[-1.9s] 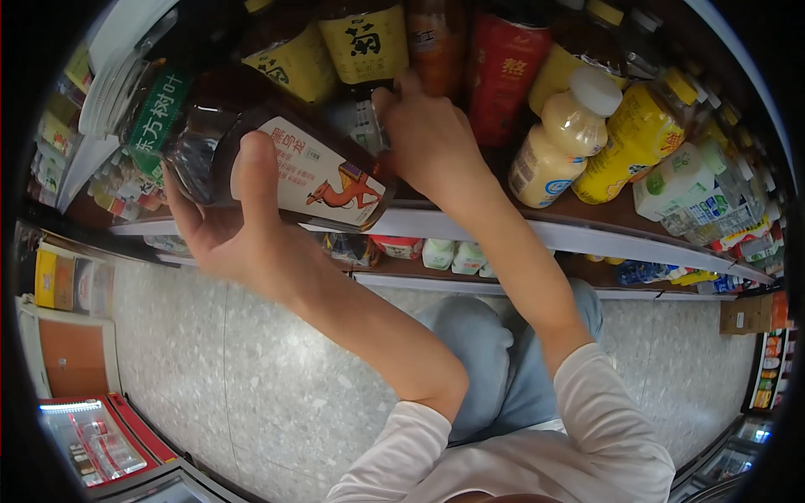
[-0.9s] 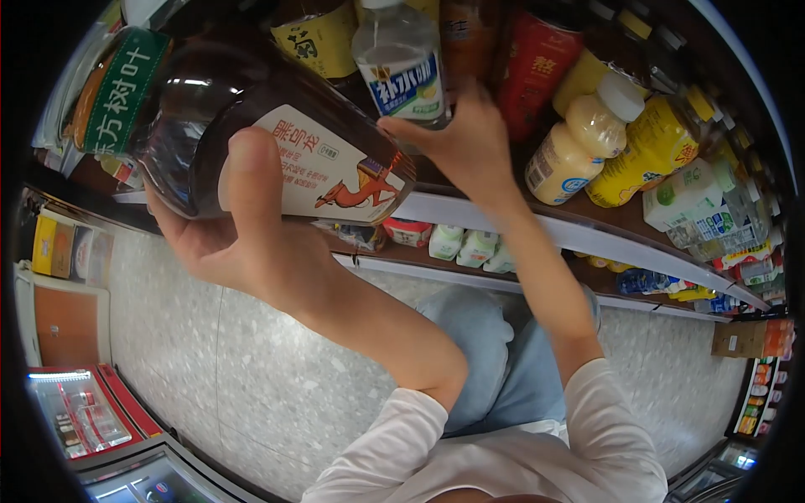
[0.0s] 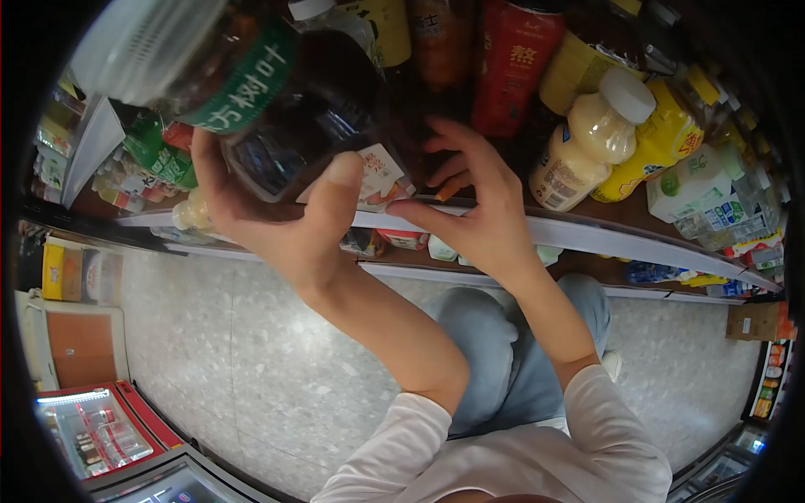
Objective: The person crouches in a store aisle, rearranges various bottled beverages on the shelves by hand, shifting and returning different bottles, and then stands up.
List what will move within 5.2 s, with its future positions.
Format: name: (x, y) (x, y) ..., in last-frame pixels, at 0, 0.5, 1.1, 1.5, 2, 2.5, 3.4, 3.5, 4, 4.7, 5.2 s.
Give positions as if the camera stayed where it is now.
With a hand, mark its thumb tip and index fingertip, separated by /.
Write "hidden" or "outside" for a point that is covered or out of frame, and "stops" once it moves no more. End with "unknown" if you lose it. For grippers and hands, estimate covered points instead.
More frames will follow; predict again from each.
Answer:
dark oolong tea bottle with camel label: (308, 126) (419, 63) (464, 79) (439, 66) stops
clear drink bottle with blue label: (352, 35) (352, 35) (352, 35) (359, 96) (345, 81) (350, 86) stops
cream yogurt drink bottle with white cap: (192, 211) (192, 211) (192, 211) (192, 211) (192, 211) (192, 211) (215, 205) (224, 199) (502, 113) (521, 114) (521, 114)
left hand: (332, 136)/(213, 87) (484, 62)/(360, 7) (465, 56)/(401, 24) (358, 60)/(301, 33) (387, 57)/(310, 88) (296, 83)/(278, 84) (158, 219)/(161, 210) (169, 207)/(162, 210) (568, 114)/(484, 47) (238, 20)/(219, 19) outside
right hand: (395, 210)/(432, 119) (452, 169)/(480, 125) (430, 177)/(450, 163) (416, 168)/(434, 146) (424, 186)/(431, 163) (418, 193)/(426, 175) (422, 198)/(429, 189) (433, 197)/(438, 190) (472, 260)/(472, 258) (462, 255)/(460, 253) (423, 250)/(422, 238)

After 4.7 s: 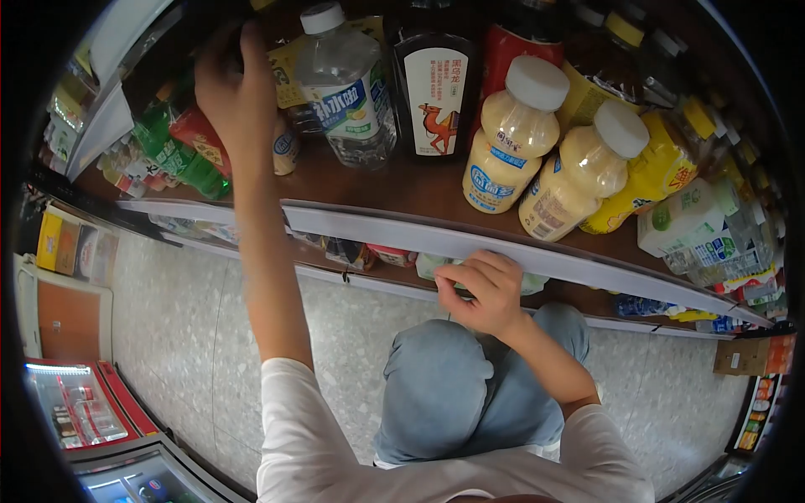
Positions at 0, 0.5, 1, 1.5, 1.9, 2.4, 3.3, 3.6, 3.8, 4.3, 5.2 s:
clear drink bottle with blue label: (348, 98) (348, 98) (348, 98) (348, 98) (332, 112) (312, 103) (283, 84) stops
chrysanthemum tea bottle with yellow label: (287, 73) (286, 84) (273, 117) (244, 243) (267, 306) (264, 308) (251, 261) (345, 152) (348, 131) (340, 100) (340, 100)
cream yogurt drink bottle with white cap: (284, 148) (284, 148) (284, 148) (284, 148) (284, 148) (284, 148) (284, 148) hidden hidden hidden (228, 142)
left hand: (250, 27)/(234, 22) (288, 10)/(267, 3) (247, 81)/(237, 85) (145, 283)/(147, 275) (158, 356)/(169, 331) (164, 349)/(172, 330) (122, 282)/(130, 250) (241, 56)/(238, 52) outside/(319, 14) (319, 54)/(264, 44) (259, 136)/(194, 141)
right hand: (444, 276)/(442, 274) (406, 268)/(405, 256) (360, 208)/(398, 126) (367, 206)/(390, 129) (354, 195)/(372, 132) (306, 143)/(351, 95) (371, 186)/(406, 209) (432, 262)/(454, 279) (420, 278)/(441, 290) (433, 283)/(450, 293) (382, 224)/(400, 165)

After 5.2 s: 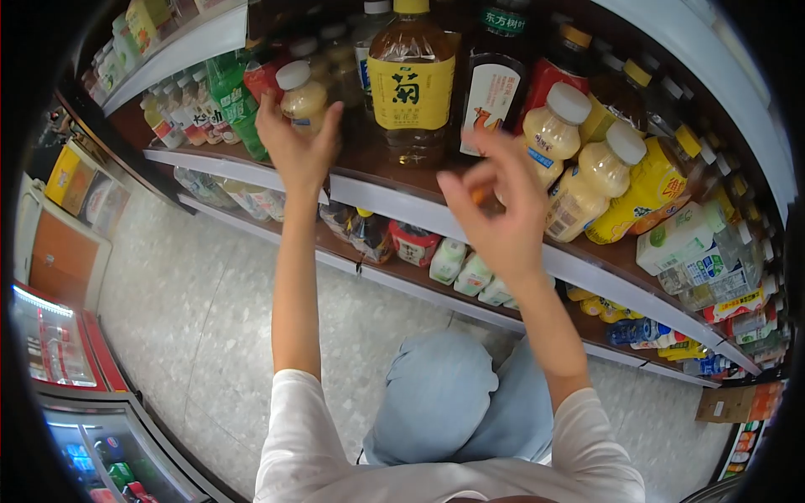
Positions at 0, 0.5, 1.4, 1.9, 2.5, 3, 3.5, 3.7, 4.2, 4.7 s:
chrysanthemum tea bottle with yellow label: (410, 88) (403, 93) (506, 264) (420, 169) (353, 90) stops
cream yogurt drink bottle with white cap: (303, 101) (313, 125) (425, 94) (426, 109) stops
red plum drink bottle: (262, 78) (262, 78) (262, 78) (262, 78) (262, 78) (277, 91) (281, 113) (301, 121) (484, 145) (483, 137)
left hand: (332, 103)/(269, 92) (343, 126)/(291, 105) (447, 115)/(414, 56) (405, 245)/(333, 142) (379, 125)/(349, 101) (305, 91)/(244, 85) (297, 111)/(237, 111) (312, 118)/(212, 131) (513, 137)/(452, 81) (461, 159)/(395, 118)
right hand: (441, 183)/(467, 139) (387, 42)/(438, 21) (582, 329)/(623, 258) (445, 146)/(502, 90) (493, 190)/(501, 167) (493, 237)/(492, 226) (497, 243)/(499, 240) (502, 258)/(504, 251) (510, 274)/(508, 268) (498, 266)/(495, 261)

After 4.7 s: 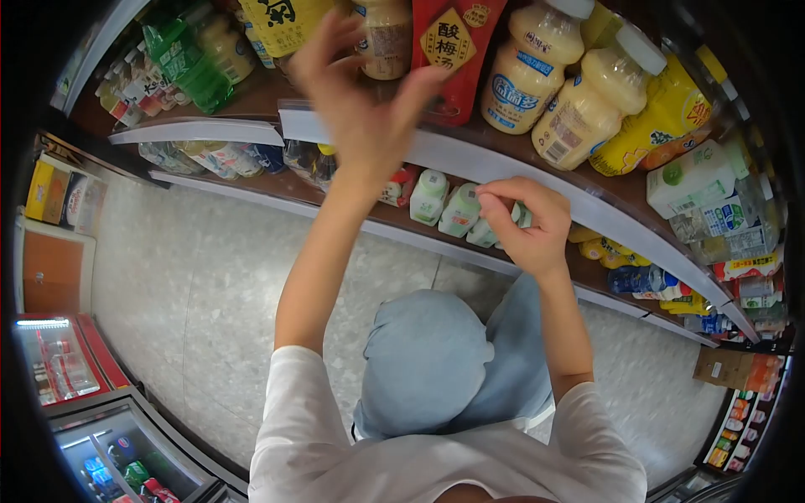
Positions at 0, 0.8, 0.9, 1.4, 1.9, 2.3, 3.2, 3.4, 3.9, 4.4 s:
cream yogurt drink bottle with white cap: (226, 48) (226, 48) (237, 27) (140, 90) (328, 39) (406, 46) (444, 176) (568, 200) (719, 335) (762, 292)
left hand: (425, 62)/(331, 18) (250, 6)/outside (255, 10)/outside (114, 127)/(68, 147) (334, 63)/(259, 12) outside (371, 150)/(343, 67) (574, 224)/(555, 129) (659, 270)/(678, 247) (676, 251)/(680, 238)
right hand: (484, 198)/(481, 191) (489, 190)/(493, 186) (486, 192)/(489, 188) (487, 188)/(489, 185) (489, 197)/(493, 192) (492, 198)/(497, 194) (508, 262)/(557, 193) (519, 257)/(568, 186) (714, 334)/(727, 339) (758, 287)/(765, 290)

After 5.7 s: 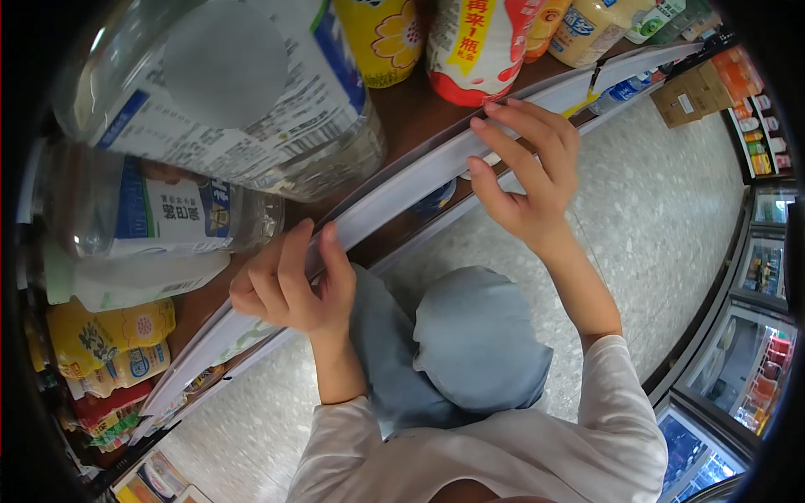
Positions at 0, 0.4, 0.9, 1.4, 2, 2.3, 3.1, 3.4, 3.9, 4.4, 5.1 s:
white drink bottle with red cap: (475, 172) (475, 172) (475, 172) (475, 172) (484, 146) (502, 141) (525, 132) (525, 134) (540, 166) (562, 206) (580, 236)
blue drink bottle with blue cap: (434, 199) (434, 199) (434, 199) (434, 199) (434, 199) (422, 180) (457, 169) (461, 170) (462, 170) (462, 172) (521, 130)
left hand: (327, 216)/(301, 219) (320, 222)/(304, 219) (303, 228)/(303, 213) (307, 251)/(313, 225) (414, 204)/(404, 197) (431, 220)/(402, 203) (469, 202)/(434, 176) (471, 202)/(427, 175) (453, 206)/(418, 181) (478, 199)/(435, 164) (524, 162)/(498, 124)
right hand: (470, 159)/(475, 127) (405, 175)/(403, 152) (425, 166)/(407, 149) (484, 171)/(484, 148) (461, 169)/(490, 130) (481, 159)/(512, 138) (502, 150)/(524, 126) (501, 150)/(520, 127) (506, 172)/(531, 147) (531, 210)/(554, 190) (554, 240)/(575, 221)

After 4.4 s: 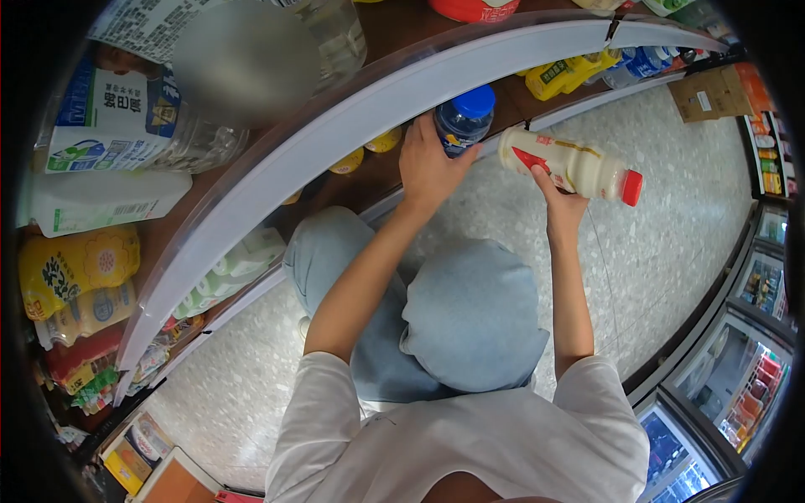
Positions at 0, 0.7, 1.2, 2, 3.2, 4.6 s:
white drink bottle with red cap: (569, 166) (585, 202) (538, 173) (424, 122) (434, 120) hidden
blue drink bottle with blue cap: (463, 121) (530, 86) (517, 90) (517, 90) (517, 90) hidden
left hand: (477, 149)/(434, 107) (530, 117)/(505, 75) (474, 146)/(466, 131) (431, 150)/(413, 161) (239, 312)/(238, 306) (184, 294)/(145, 282)
right hand: (534, 166)/(561, 149) (558, 203)/(581, 187) (505, 183)/(523, 161) (454, 140)/(467, 115) (447, 180)/(445, 169) (216, 221)/(193, 208)

